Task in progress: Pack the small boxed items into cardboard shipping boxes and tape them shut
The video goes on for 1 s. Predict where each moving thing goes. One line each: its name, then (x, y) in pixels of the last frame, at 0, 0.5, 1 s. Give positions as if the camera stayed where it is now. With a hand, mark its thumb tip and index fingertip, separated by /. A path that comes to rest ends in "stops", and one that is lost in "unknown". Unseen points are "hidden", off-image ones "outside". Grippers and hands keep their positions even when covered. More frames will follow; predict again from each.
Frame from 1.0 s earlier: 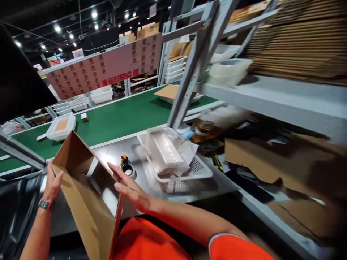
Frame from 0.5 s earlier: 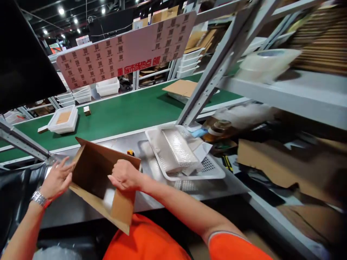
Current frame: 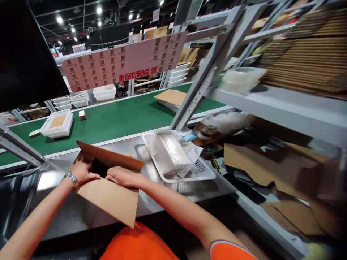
brown cardboard shipping box: (108, 184) (106, 187) (104, 192)
left hand: (101, 176)/(91, 172) (99, 175)/(85, 153) (100, 215)/(99, 174)
right hand: (105, 177)/(111, 182) (125, 171)/(116, 165) (128, 185)/(118, 177)

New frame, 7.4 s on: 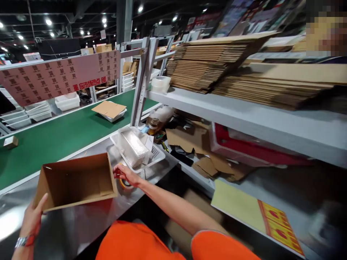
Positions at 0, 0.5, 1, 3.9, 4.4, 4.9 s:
brown cardboard shipping box: (79, 184) (83, 185) (88, 185) hidden (92, 185) (92, 185)
bubble-wrapped boxed item: (133, 147) (131, 148) (127, 120) hidden (87, 191) (91, 192)
pink gift bag with white handles: hidden hidden hidden (84, 158) (87, 167) (89, 175)
right hand: (115, 164)/(114, 172) (129, 148)/(133, 133) (131, 122)/(129, 96) (95, 152)/(95, 152) unknown

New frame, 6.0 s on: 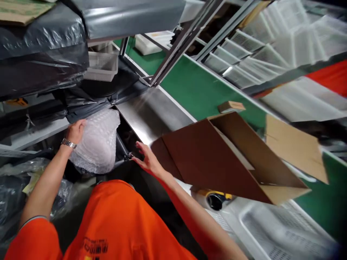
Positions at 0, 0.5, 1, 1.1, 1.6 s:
roll of bubble wrap: (97, 141) (105, 144) (104, 146) (104, 147) (110, 155)
left hand: (82, 125)/(85, 122) (92, 148)/(100, 139) (90, 163)/(101, 153) (92, 165)/(103, 155) (111, 169)/(112, 150)
right hand: (131, 159)/(133, 144) (146, 136)/(140, 131) (142, 163)/(136, 145) (131, 148)/(129, 135) (113, 138)/(114, 134)

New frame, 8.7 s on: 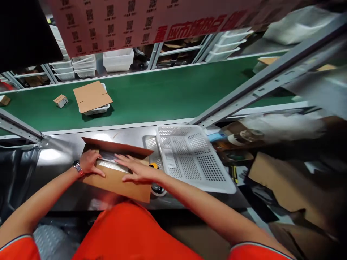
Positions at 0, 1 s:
left hand: (106, 174)/(100, 158) (115, 192)/(115, 171)

